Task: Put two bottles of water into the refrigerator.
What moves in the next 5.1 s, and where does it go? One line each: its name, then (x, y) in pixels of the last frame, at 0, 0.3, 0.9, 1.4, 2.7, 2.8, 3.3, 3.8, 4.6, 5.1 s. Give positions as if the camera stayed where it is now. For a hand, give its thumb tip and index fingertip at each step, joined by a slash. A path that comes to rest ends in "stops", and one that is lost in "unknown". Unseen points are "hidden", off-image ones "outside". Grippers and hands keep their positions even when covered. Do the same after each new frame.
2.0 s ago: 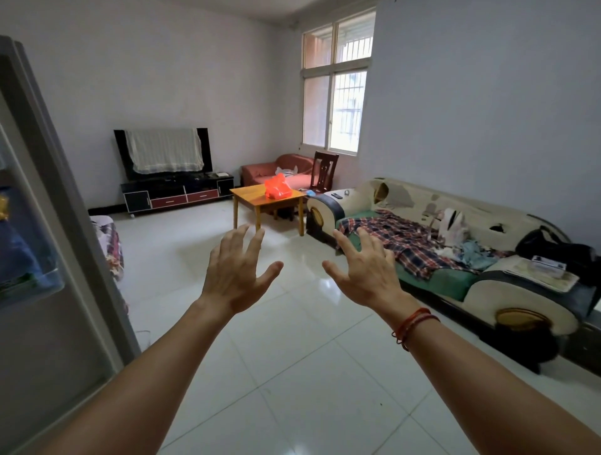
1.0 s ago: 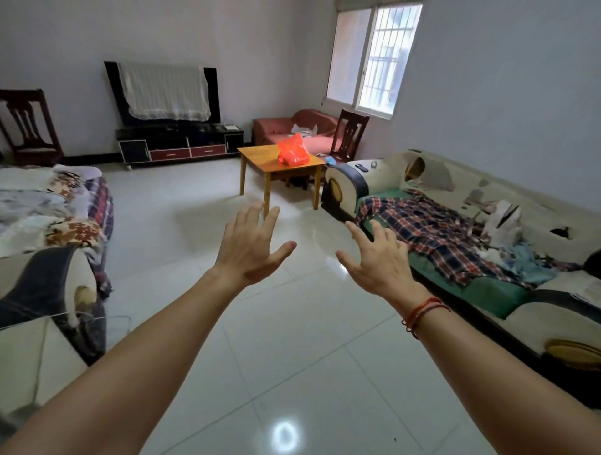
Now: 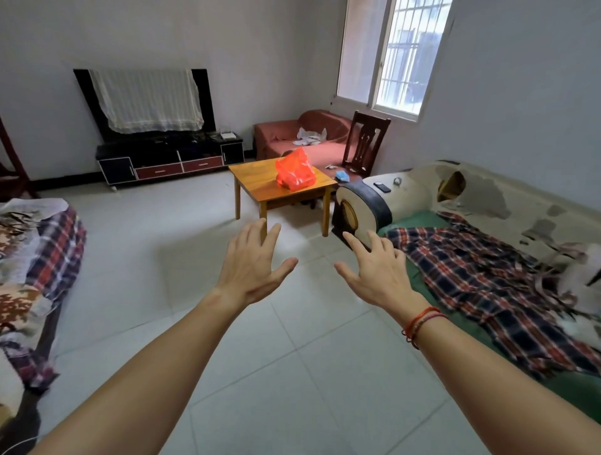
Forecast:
left hand: (294, 257)/(275, 227) (296, 212)/(280, 193) (293, 163)/(284, 152) (303, 145)/(295, 139) (291, 139)/(284, 137) (289, 141)/(283, 138) (288, 145)/(281, 144) (288, 152)/(281, 150) (292, 164)/(292, 165) (288, 167)/(288, 168)
right hand: (337, 259)/(348, 229) (330, 216)/(338, 196) (317, 167)/(324, 156) (321, 152)/(325, 143) (301, 142)/(303, 137) (300, 143)/(302, 139) (295, 148)/(295, 144) (289, 156)/(289, 155) (288, 171)/(289, 175) (288, 172)/(288, 173)

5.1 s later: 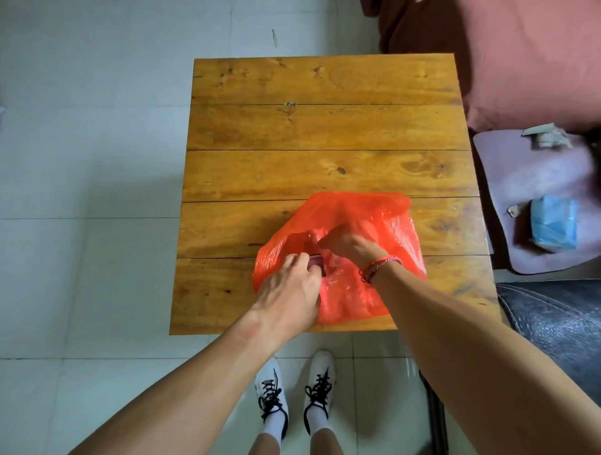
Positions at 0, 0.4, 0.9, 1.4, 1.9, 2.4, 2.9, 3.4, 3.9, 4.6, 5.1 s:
red plastic bag: (340, 255) (354, 262) (355, 258) (356, 257) (360, 260) (378, 317) (378, 317) (378, 317) hidden hidden hidden
white-capped water bottle: hidden (349, 259) (364, 293) (420, 281) (437, 281) (450, 276) (537, 372) hidden hidden hidden hidden
red-capped water bottle: (315, 260) (315, 260) (315, 260) (325, 279) (334, 266) (342, 259) (250, 287) hidden hidden hidden hidden
left hand: (309, 286)/(310, 280) (328, 289)/(325, 275) (326, 275)/(323, 272) (341, 255)/(305, 237) (354, 261)/(315, 224) (354, 282)/(338, 240) (322, 307)/(258, 184) unknown
right hand: (327, 247)/(326, 243) (342, 277)/(355, 233) (352, 304)/(364, 268) (393, 299)/(412, 250) (410, 298)/(429, 250) (414, 292)/(448, 244) (431, 334)/(504, 214) unknown

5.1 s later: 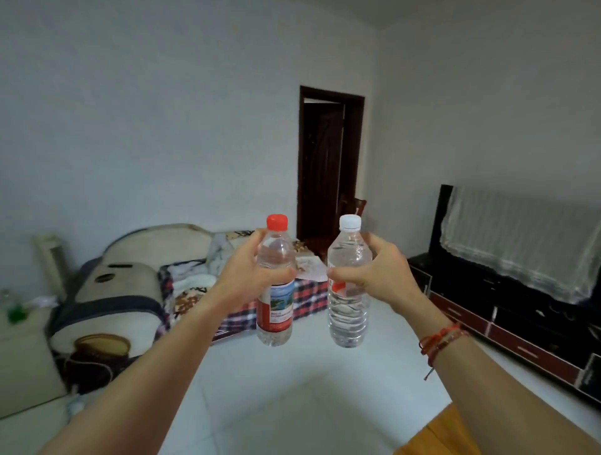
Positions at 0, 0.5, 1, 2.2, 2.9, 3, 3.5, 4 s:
white-capped water bottle: (348, 283) (136, 301) outside outside outside outside outside outside
red-capped water bottle: (275, 281) (13, 328) outside hidden outside outside outside outside
left hand: (296, 272)/(289, 239) (45, 309)/(26, 266) outside unknown
right hand: (329, 277)/(341, 247) (109, 302)/(125, 261) outside outside outside outside outside outside

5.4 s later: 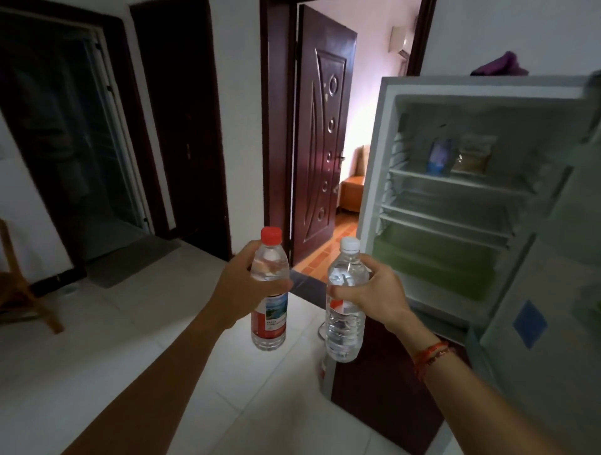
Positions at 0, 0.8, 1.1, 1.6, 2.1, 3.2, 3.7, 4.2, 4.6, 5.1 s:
white-capped water bottle: (347, 302) (400, 226) (440, 238) (457, 262) (478, 297) (551, 386) (575, 427) (580, 439) (579, 446) (575, 449)
red-capped water bottle: (269, 291) (357, 212) (398, 217) (440, 237) (462, 258) (527, 348) (549, 387) (552, 392) (550, 395) (548, 395)
left hand: (288, 272)/(278, 252) (367, 209)/(367, 194) (407, 216)/(411, 203) (448, 240)/(455, 230) (468, 263)/(483, 252) (524, 360)/(556, 347) (545, 401)/(583, 392) (548, 407)/(581, 400) (542, 408)/(580, 398) (534, 405)/(575, 398)
right hand: (331, 293)/(339, 269) (392, 221)/(405, 209) (434, 230)/(455, 223) (455, 253)/(489, 259) (478, 285)/(528, 298) (539, 371)/outside (559, 407)/outside (562, 416)/outside (553, 431)/outside (548, 433)/outside

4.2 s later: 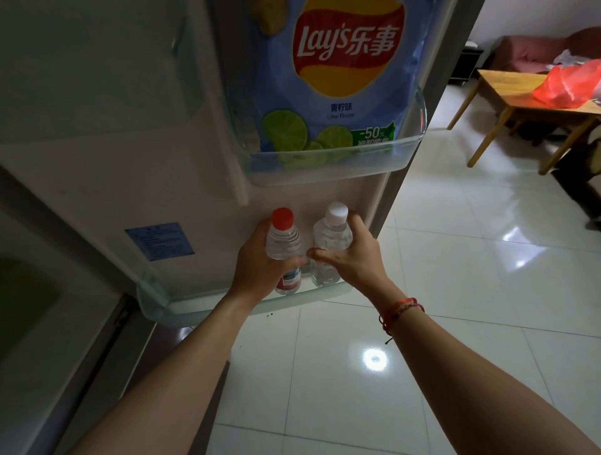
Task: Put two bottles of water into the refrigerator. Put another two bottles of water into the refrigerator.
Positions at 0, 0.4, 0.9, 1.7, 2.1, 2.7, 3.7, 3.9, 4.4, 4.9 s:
white-capped water bottle: (331, 246) (331, 249) (333, 253) (333, 259) (333, 259) (333, 259) (333, 259) (333, 259) (333, 259) hidden
left hand: (308, 261)/(288, 231) (301, 266)/(287, 230) (297, 272)/(287, 234) (288, 285)/(255, 229) (259, 355)/(210, 264) (325, 371)/(269, 252) unknown
right hand: (307, 252)/(332, 225) (317, 263)/(333, 228) (320, 269)/(334, 229) (339, 264)/(368, 208) (357, 330)/(387, 241) (453, 347)/(493, 243) unknown

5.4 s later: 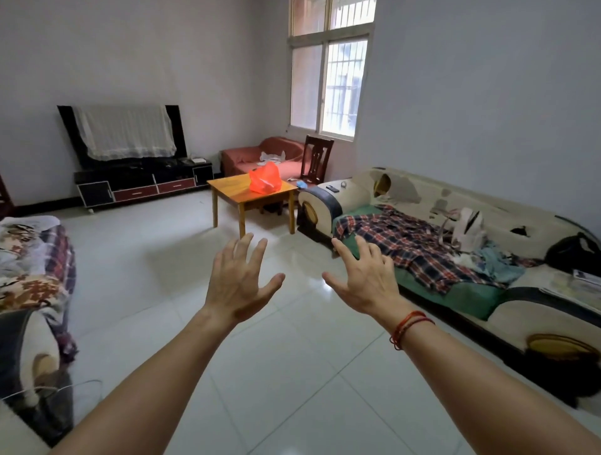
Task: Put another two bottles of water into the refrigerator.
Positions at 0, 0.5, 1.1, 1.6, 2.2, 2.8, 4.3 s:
left hand: (281, 274)/(263, 243) (292, 214)/(279, 199) (286, 185)/(276, 178) (279, 168)/(272, 164) (282, 156)/(275, 153) (274, 152)/(267, 150) (266, 165)/(262, 164)
right hand: (325, 271)/(336, 236) (318, 215)/(325, 197) (307, 189)/(311, 179) (294, 170)/(298, 163) (295, 158)/(297, 153) (286, 157)/(287, 152) (269, 161)/(269, 159)

